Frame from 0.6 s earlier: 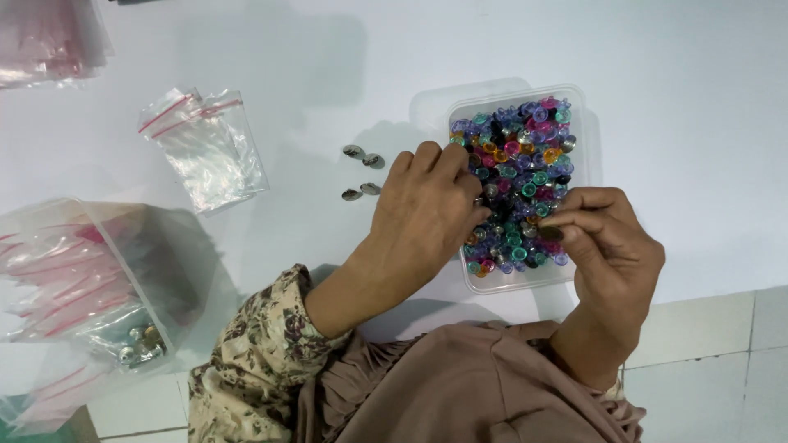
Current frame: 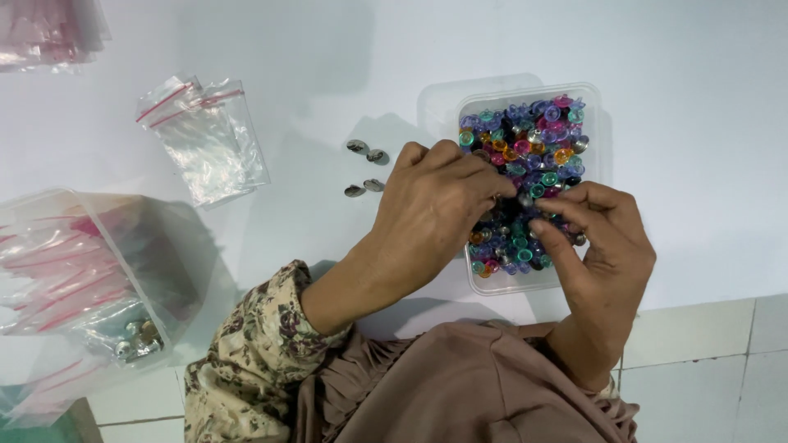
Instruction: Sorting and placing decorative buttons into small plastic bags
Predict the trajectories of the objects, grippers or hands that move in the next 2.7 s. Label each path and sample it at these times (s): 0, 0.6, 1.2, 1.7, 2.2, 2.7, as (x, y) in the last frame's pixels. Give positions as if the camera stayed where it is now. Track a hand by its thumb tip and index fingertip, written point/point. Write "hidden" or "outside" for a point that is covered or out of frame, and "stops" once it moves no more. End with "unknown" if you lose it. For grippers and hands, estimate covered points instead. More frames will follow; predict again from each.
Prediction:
smoky gray button: (495, 199) (499, 186) (493, 175) stops
left hand: (489, 185)/(507, 187) (491, 183)/(522, 170) (486, 173)/(511, 168) stops
right hand: (534, 221)/(544, 201) (501, 211)/(509, 198) (517, 185)/(519, 165) (537, 222)/(539, 207) (540, 208)/(531, 190) (514, 247)/(501, 231)

